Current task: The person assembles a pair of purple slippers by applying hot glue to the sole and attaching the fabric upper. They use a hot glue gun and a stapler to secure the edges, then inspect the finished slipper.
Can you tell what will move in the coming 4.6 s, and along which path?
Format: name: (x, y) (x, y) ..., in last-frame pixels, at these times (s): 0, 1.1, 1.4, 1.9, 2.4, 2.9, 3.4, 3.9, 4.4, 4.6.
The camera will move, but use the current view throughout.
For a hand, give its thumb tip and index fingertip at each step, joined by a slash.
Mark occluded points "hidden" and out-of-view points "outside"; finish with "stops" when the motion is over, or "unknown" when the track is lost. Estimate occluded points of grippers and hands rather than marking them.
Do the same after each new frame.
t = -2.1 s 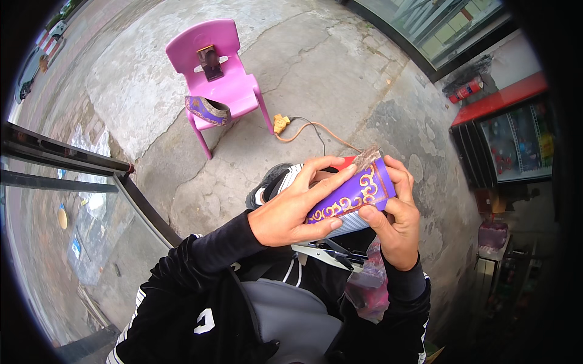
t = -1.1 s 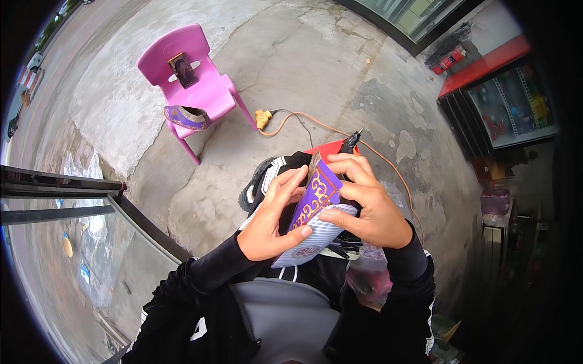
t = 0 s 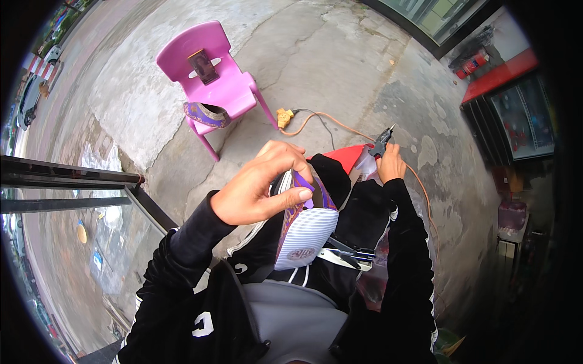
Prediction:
black hot glue gun: (382, 143) (368, 233) (359, 236) (355, 238) (357, 235) (357, 235) (358, 233) (404, 208) (430, 135) (406, 137)
left hand: (307, 197)/(304, 183) (304, 184)/(297, 178) (305, 185)/(298, 180) (306, 189)/(298, 183) (306, 189)/(300, 184) (306, 190)/(299, 185) (306, 190)/(300, 185) (305, 191)/(300, 183) (298, 185)/(293, 183) (301, 185)/(296, 182)
right hand: (381, 157)/(389, 145) (360, 248)/(371, 223) (355, 250)/(366, 229) (352, 252)/(364, 234) (354, 248)/(366, 233) (353, 249)/(365, 234) (353, 247)/(366, 231) (396, 219)/(411, 185) (425, 161)/(440, 140) (401, 162)/(414, 142)

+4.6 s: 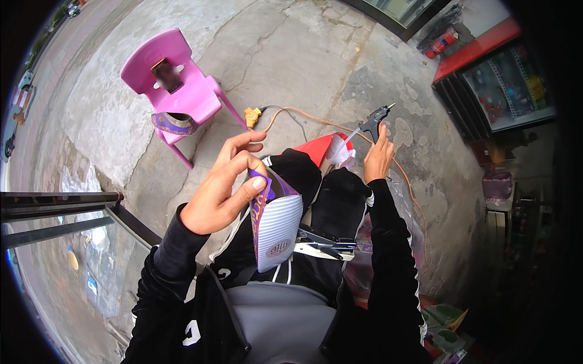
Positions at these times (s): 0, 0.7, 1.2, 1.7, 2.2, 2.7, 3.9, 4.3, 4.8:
purple slipper with gold pattern: (275, 218) (277, 221) (274, 223) (275, 222) (276, 220) (275, 223) (284, 216) (290, 216) (291, 214)
black hot glue gun: (375, 121) (351, 140) (341, 140) stops
left hand: (265, 182)/(261, 180) (269, 183)/(265, 181) (266, 189)/(263, 189) (274, 197)/(276, 164) (283, 229)/(276, 181) (282, 224)/(275, 184) (286, 229)/(289, 190) (285, 229)/(293, 193) (288, 228)/(288, 208)
right hand: (374, 146)/(385, 125) (351, 163)/(362, 139) (367, 158)/(369, 146) (280, 212)/(286, 170) (281, 219)/(286, 177) (292, 217)/(290, 178) (289, 221)/(299, 183) (291, 221)/(302, 186) (292, 223)/(303, 188)

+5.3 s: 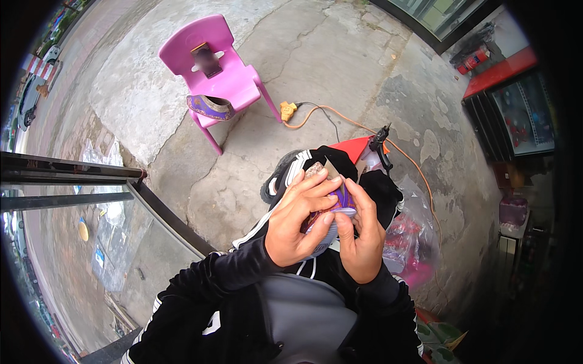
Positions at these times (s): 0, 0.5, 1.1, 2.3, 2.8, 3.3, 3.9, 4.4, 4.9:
purple slipper with gold pattern: (332, 202) (333, 206) (331, 205) (313, 223) (311, 224) (311, 221) (309, 223) (311, 223) (313, 226)
left hand: (331, 214)/(331, 200) (334, 214)/(331, 200) (332, 214)/(331, 202) (288, 200)/(319, 206) (297, 197)/(328, 214) (299, 196)/(326, 210) (300, 196)/(326, 209) (301, 194)/(326, 207) (300, 195)/(325, 212)
right hand: (338, 212)/(350, 181) (339, 215)/(351, 182) (336, 218)/(349, 184) (339, 237)/(334, 227) (331, 244)/(329, 232) (328, 245)/(333, 227) (332, 242)/(335, 224) (333, 242)/(339, 225) (328, 250)/(330, 206)

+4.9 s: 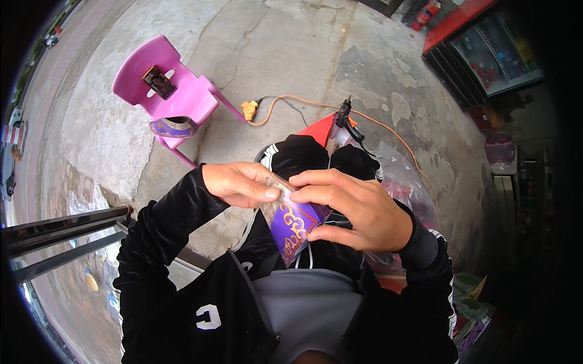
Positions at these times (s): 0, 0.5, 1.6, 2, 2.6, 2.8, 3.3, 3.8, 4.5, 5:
purple slipper with gold pattern: (291, 218) (290, 217) (289, 221) (295, 168) (325, 148) (341, 157) (341, 180) (359, 181) (344, 169) (349, 165)
black hot glue gun: (344, 116) (344, 116) (344, 116) (344, 116) (344, 116) (344, 116) (344, 116) (343, 115) (341, 114) (445, 93)
left hand: (271, 192)/(301, 201) (266, 190)/(295, 201) (274, 191)/(300, 203) (252, 141)/(300, 134) (307, 160)/(327, 140) (312, 164)/(328, 149) (312, 186)/(332, 168) (323, 206)/(321, 216) (301, 184)/(298, 194) (313, 165)/(308, 178)
right hand: (313, 238)/(300, 195) (314, 230)/(299, 194) (318, 236)/(305, 209) (370, 203)/(377, 100) (333, 190)/(337, 107) (367, 203)/(355, 94) (367, 175)/(366, 128) (386, 178)/(399, 111) (341, 133)/(347, 111) (428, 99)/(438, 94)

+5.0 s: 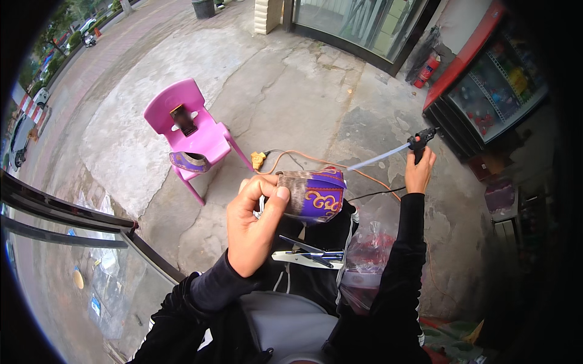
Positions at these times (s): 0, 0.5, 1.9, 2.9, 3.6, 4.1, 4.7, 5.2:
purple slipper with gold pattern: (312, 195) (313, 191) (323, 191) (320, 196) (327, 190) (320, 197) (321, 192) (322, 192)
black hot glue gun: (421, 142) (389, 233) (342, 244) (379, 229) (345, 238) (384, 226) (361, 240) (338, 247)
left hand: (284, 192)/(280, 202) (293, 199)/(290, 201) (298, 211)/(289, 215) stops
right hand: (411, 151)/(421, 146) (360, 266)/(373, 231) (323, 270)/(342, 247) (354, 257)/(369, 242) (331, 265)/(339, 250) (362, 252)/(376, 239) (339, 266)/(356, 256) (316, 272)/(337, 253)

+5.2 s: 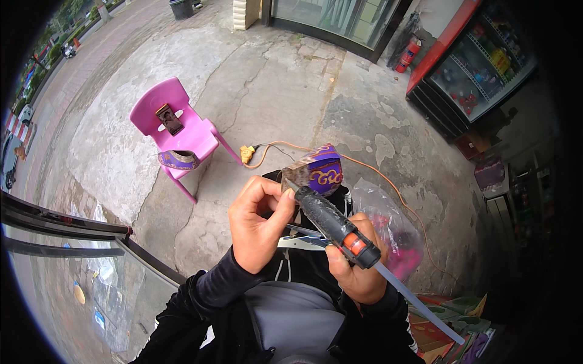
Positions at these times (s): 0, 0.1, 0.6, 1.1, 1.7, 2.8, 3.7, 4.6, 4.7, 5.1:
purple slipper with gold pattern: (315, 171) (316, 171) (301, 172) (288, 167) (297, 166) (300, 179) (291, 212) (270, 226) stops
black hot glue gun: (335, 226) (334, 227) (396, 206) (374, 127) (339, 152) (293, 161) stops
left hand: (292, 195)/(286, 199) (292, 194)/(284, 199) (282, 188)/(273, 195) (266, 181)/(258, 190) (274, 178)/(266, 187) (280, 182)/(294, 178) (281, 209)/(285, 208) (268, 231)/(263, 227) stops
right hand: (318, 250)/(337, 229) (319, 250)/(337, 227) (378, 230)/(390, 204) (368, 150)/(381, 129) (330, 173)/(332, 156) (306, 226)/(300, 165) (329, 211)/(314, 178) (293, 235)/(295, 196) (294, 234)/(295, 197) (287, 249)/(300, 201)

